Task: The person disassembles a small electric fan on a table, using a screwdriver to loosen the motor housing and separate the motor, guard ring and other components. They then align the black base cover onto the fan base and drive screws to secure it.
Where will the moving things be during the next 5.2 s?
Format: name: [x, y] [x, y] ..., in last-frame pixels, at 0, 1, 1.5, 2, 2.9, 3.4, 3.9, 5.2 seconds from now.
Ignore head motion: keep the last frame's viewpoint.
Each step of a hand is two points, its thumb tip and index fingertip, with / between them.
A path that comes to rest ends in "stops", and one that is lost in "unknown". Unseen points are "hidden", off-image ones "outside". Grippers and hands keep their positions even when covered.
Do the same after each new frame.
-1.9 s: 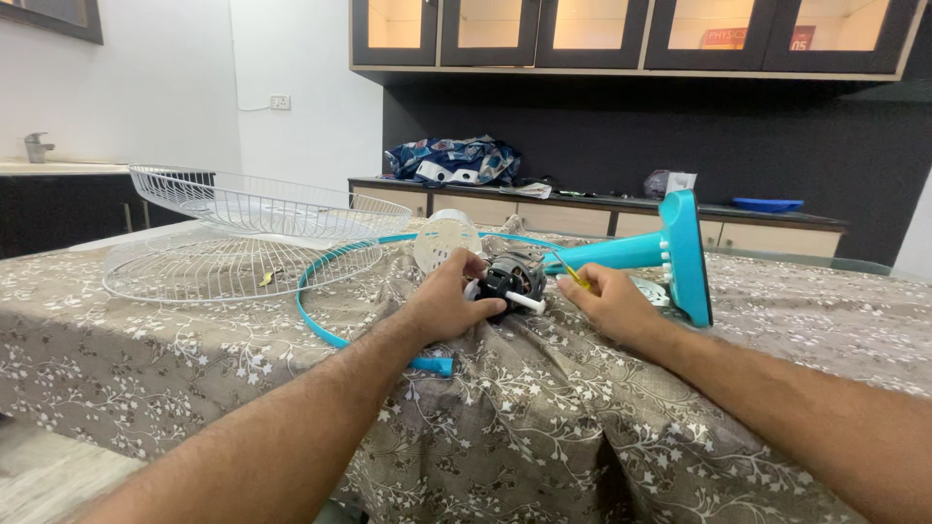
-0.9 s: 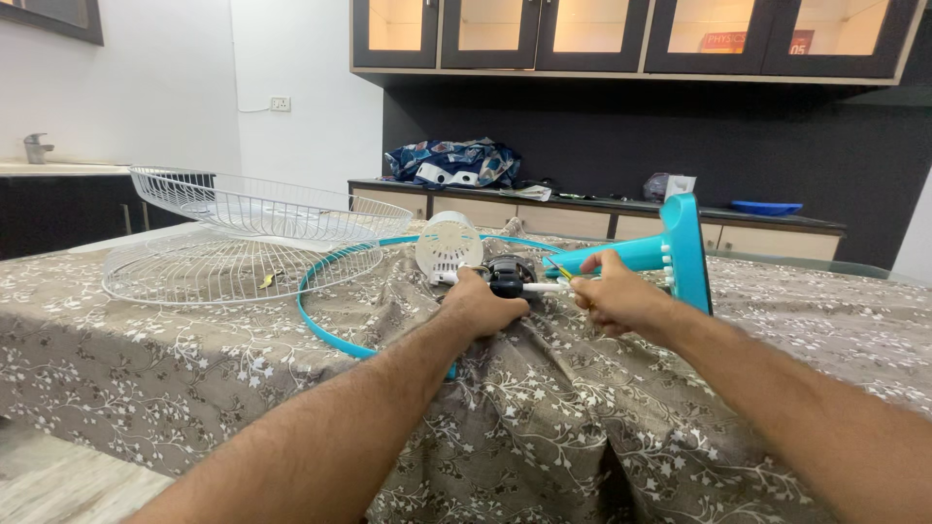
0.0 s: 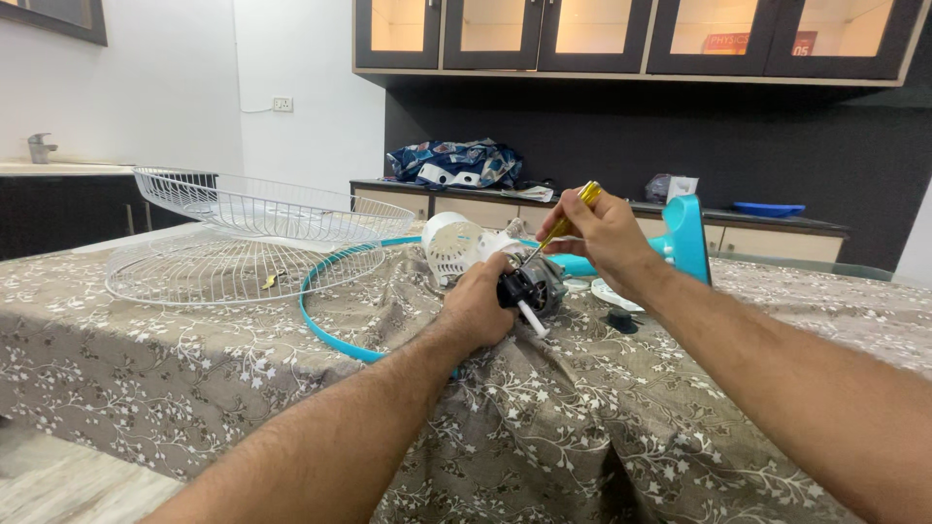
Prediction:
yellow-handled screwdriver: [565, 221] [540, 203] [527, 200] [584, 216] [545, 267] [539, 264] [604, 275] [583, 293]
black fan motor assembly: [527, 288] [525, 290] [528, 290] [525, 286] [516, 282] [513, 285] [521, 283] [511, 275]
left hand: [510, 314]/[509, 269] [516, 315]/[512, 272] [515, 318]/[519, 266] [520, 314]/[507, 269] [515, 316]/[498, 274] [516, 316]/[495, 277] [541, 321]/[499, 276] [532, 294]/[502, 297]
right hand: [566, 191]/[552, 219] [525, 202]/[523, 230] [512, 202]/[520, 225] [563, 217]/[564, 238] [523, 281]/[532, 296] [525, 288]/[534, 295] [608, 231]/[591, 264] [581, 303]/[570, 284]

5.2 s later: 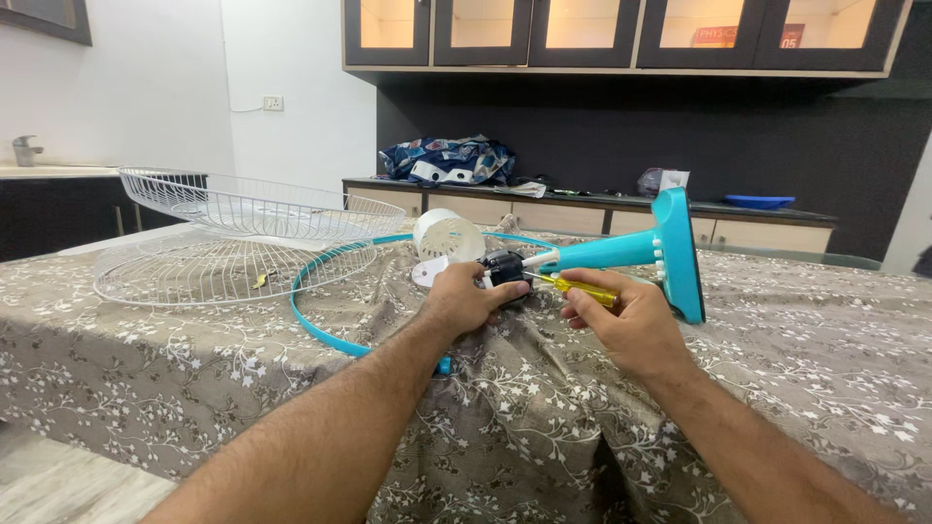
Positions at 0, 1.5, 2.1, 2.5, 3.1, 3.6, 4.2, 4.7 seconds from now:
yellow-handled screwdriver: [575, 288] [567, 288] [563, 290] [539, 284] [557, 289] [553, 288] [541, 292] [543, 292]
black fan motor assembly: [504, 272] [506, 278] [506, 279] [510, 284] [519, 281] stops
left hand: [526, 291]/[496, 294] [532, 315]/[483, 277] [533, 318]/[483, 280] [527, 321]/[491, 280] [530, 314]/[496, 286] [528, 317]/[499, 291] [529, 321]/[493, 286] [535, 327]/[499, 287]
right hand: [573, 298]/[562, 280] [568, 298]/[564, 276] [567, 291]/[559, 287] [546, 277]/[550, 293] [570, 295]/[562, 321] [567, 293]/[577, 323] [555, 314]/[580, 326] [542, 336]/[566, 330]

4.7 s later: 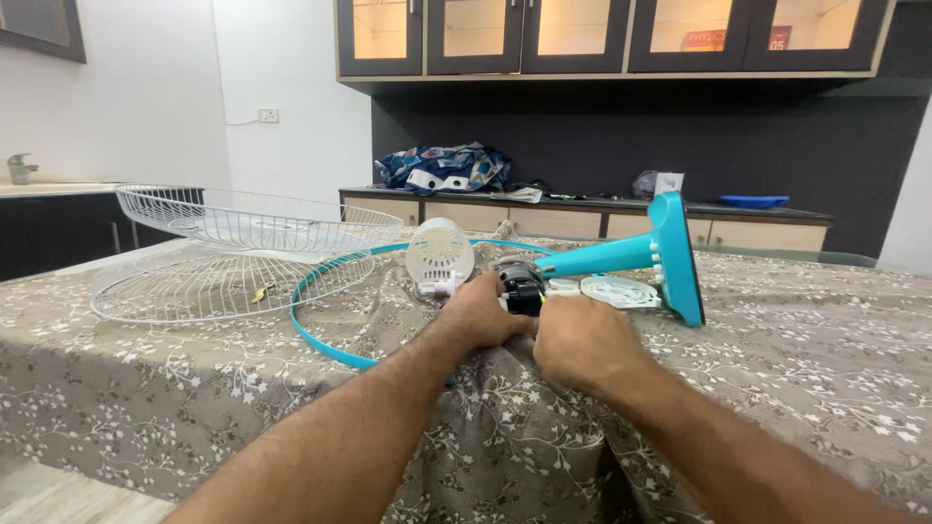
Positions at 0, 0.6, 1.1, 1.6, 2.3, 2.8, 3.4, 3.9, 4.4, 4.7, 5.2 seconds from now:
yellow-handled screwdriver: [542, 297] [548, 296] [547, 298] [553, 298] [562, 297] [567, 294] [562, 281] [560, 291] [563, 293] [561, 286] [569, 289]
left hand: [535, 332]/[498, 293] [537, 326]/[498, 290] [537, 329]/[499, 292] [537, 326]/[496, 290] [537, 325]/[496, 292] [515, 329]/[487, 296] [521, 301]/[487, 272] [516, 308]/[501, 273] [515, 331]/[518, 273] [511, 328]/[514, 273] [519, 344]/[499, 288]
right hand: [542, 341]/[567, 335] [567, 333]/[572, 333] [559, 320]/[573, 328] [553, 302]/[549, 318] [556, 288]/[535, 306] [573, 317]/[566, 320] [542, 293]/[545, 291] [541, 302]/[543, 300] [543, 297]/[546, 315] [545, 293]/[546, 317] [550, 292]/[554, 318]

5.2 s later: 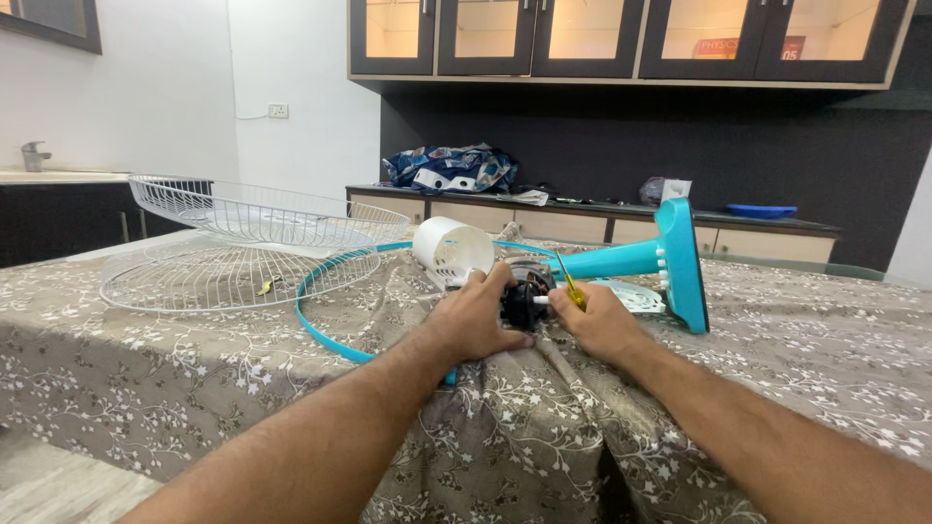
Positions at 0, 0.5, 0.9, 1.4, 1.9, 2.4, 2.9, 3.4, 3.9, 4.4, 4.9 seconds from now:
yellow-handled screwdriver: [574, 291] [592, 277] [585, 277] [569, 279] [581, 263] [608, 276] [587, 287] [592, 284] [586, 288] [598, 283] [594, 284]
black fan motor assembly: [524, 297] [532, 288] [534, 289] [531, 292] [531, 288] [545, 291] [544, 290] [549, 288] [549, 296] [546, 290] [541, 285]
left hand: [522, 344]/[504, 288] [521, 317]/[510, 292] [531, 334]/[538, 261] [517, 328]/[529, 263] [525, 323]/[529, 262] [553, 335]/[521, 294] [549, 328]/[526, 286] [555, 317]/[529, 286] [555, 333]/[538, 278] [502, 296]/[502, 273] [553, 339]/[548, 330]
right hand: [555, 294]/[558, 319] [570, 280]/[577, 306] [565, 286]/[565, 310] [553, 289]/[569, 309] [563, 274]/[571, 297] [585, 276]/[583, 302] [560, 290]/[577, 270] [568, 284]/[568, 278] [560, 290]/[575, 283] [578, 284]/[586, 281] [570, 287]/[578, 284]

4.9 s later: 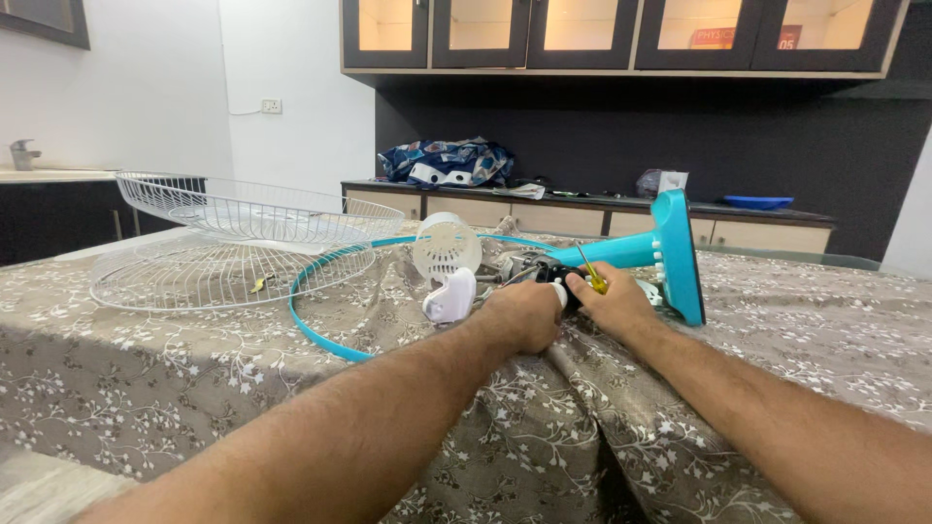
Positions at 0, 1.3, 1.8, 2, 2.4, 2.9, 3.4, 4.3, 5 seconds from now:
yellow-handled screwdriver: [594, 277] [605, 274] [606, 272] [606, 271] [604, 274] [603, 275] [615, 276] [606, 274] [607, 274]
black fan motor assembly: [542, 278] [552, 280] [553, 277] [553, 277] [547, 277] [537, 279] [540, 284] [539, 273] [453, 230]
left hand: [553, 332]/[548, 323] [548, 294]/[537, 296] [555, 298]/[549, 297] [553, 298]/[548, 296] [549, 303]/[535, 304] [510, 305]/[479, 265] [440, 265]/[431, 251] [562, 302]/[527, 244] [451, 257]/[456, 207]
right hand: [570, 280]/[579, 277] [579, 275]/[584, 270] [580, 273]/[581, 269] [581, 273]/[583, 270] [577, 275]/[581, 272] [569, 284]/[576, 270] [592, 285]/[589, 286] [577, 277]/[580, 277] [581, 279]/[575, 283]

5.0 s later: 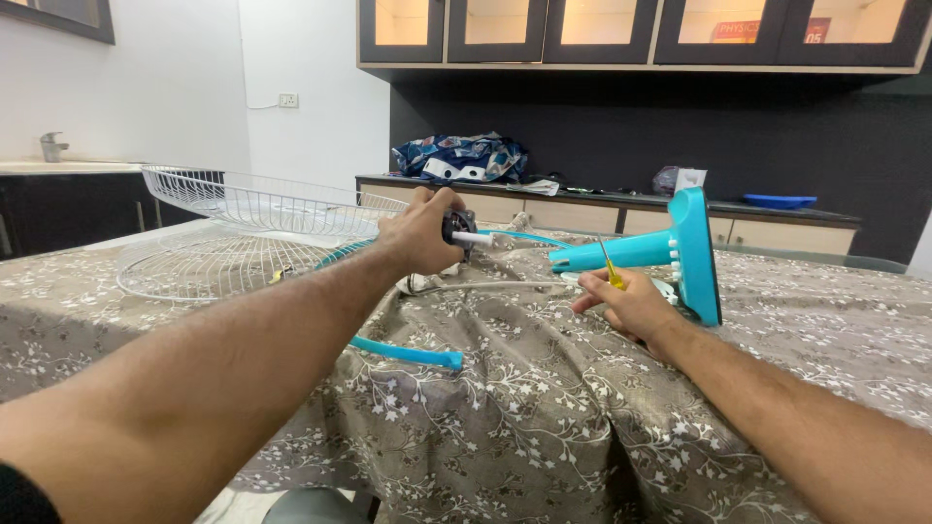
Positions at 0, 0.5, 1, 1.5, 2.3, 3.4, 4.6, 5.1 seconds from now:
yellow-handled screwdriver: [612, 274] [602, 276] [693, 243] [704, 236] [575, 278] [601, 268] [581, 286] [594, 269]
black fan motor assembly: [456, 230] [457, 264] [451, 258] [423, 263] [423, 263] [423, 263] hidden hidden
teal fan base with black underside: [684, 252] [684, 252] [673, 241] [678, 224] [538, 246] [522, 242] [509, 246] [500, 253]
left hand: [454, 257]/[459, 207] [438, 283]/[465, 245] [453, 271]/[461, 232] [651, 243]/[616, 231] [504, 232]/[488, 235] [476, 236]/[446, 216] [558, 251]/[555, 173] [537, 232]/[530, 182]
right hand: [585, 279]/[579, 283] [580, 285]/[576, 287] [657, 254]/[728, 231] [666, 241]/[696, 251] [561, 281]/[564, 277] [605, 278]/[602, 280] [600, 293]/[600, 295] [608, 282]/[603, 278]

